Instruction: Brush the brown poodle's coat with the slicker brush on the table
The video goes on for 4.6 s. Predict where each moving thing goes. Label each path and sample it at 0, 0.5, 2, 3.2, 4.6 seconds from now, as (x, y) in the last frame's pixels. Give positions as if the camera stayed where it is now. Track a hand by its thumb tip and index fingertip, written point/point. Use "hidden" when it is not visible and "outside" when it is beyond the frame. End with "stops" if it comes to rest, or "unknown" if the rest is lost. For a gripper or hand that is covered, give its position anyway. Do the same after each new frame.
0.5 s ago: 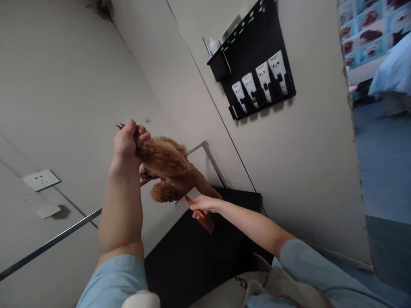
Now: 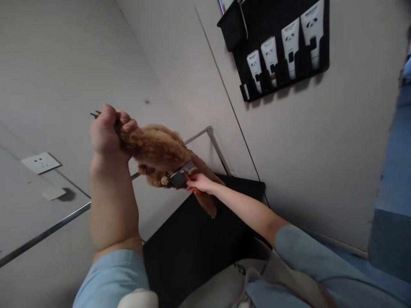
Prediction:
slicker brush with orange handle: (186, 178) (184, 179) (190, 213) (191, 197) (186, 199)
brown poodle: (168, 159) (163, 160) (185, 183) (175, 181) (176, 180)
left hand: (109, 105)/(120, 122) (96, 112)/(104, 126) (165, 206)/(169, 215) (138, 216)/(150, 221) (144, 239)/(153, 215)
right hand: (188, 189)/(188, 191) (184, 184)/(184, 186) (198, 218)/(197, 214) (191, 206)/(192, 206) (188, 202)/(188, 202)

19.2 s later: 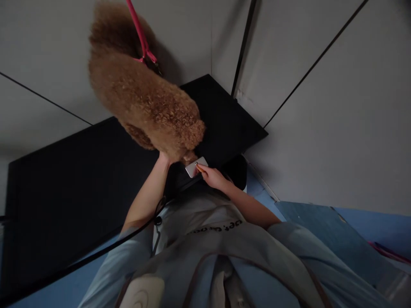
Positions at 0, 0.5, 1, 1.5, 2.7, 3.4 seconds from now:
slicker brush with orange handle: (198, 169) (197, 173) (195, 162) (199, 174) (195, 156) (202, 155)
brown poodle: (145, 98) (145, 100) (144, 97) (145, 98) (143, 91) (142, 89)
left hand: (163, 134)/(176, 132) (182, 149)/(182, 147) (183, 149)/(185, 149) (181, 150)/(183, 148) (199, 130)/(201, 127) (198, 128)/(201, 126)

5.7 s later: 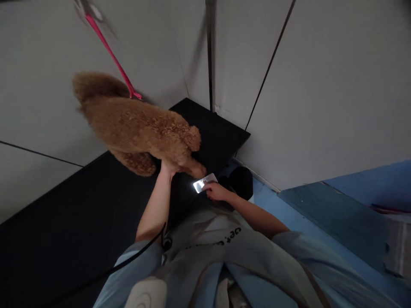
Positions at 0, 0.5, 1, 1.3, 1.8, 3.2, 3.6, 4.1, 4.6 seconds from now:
slicker brush with orange handle: (205, 184) (200, 172) (221, 182) (192, 194) (183, 186) (171, 197) (161, 165) (174, 158) (169, 164)
brown poodle: (136, 128) (131, 121) (138, 124) (140, 126) (142, 135) (134, 128) (132, 127) (132, 128) (130, 132)
left hand: (166, 144)/(176, 142) (185, 165)/(195, 167) (204, 182)/(204, 184) (193, 205)/(189, 206) (176, 218)/(179, 214) (186, 212)/(189, 200) (185, 214)/(189, 200) (180, 221)/(188, 208) (144, 222)/(138, 207)
right hand: (206, 189)/(199, 188) (203, 184)/(198, 183) (215, 201)/(214, 186) (197, 183)/(199, 183) (182, 175)/(186, 173) (156, 187)/(162, 182) (156, 179)/(162, 174) (169, 171)/(175, 169) (172, 168)/(175, 168)

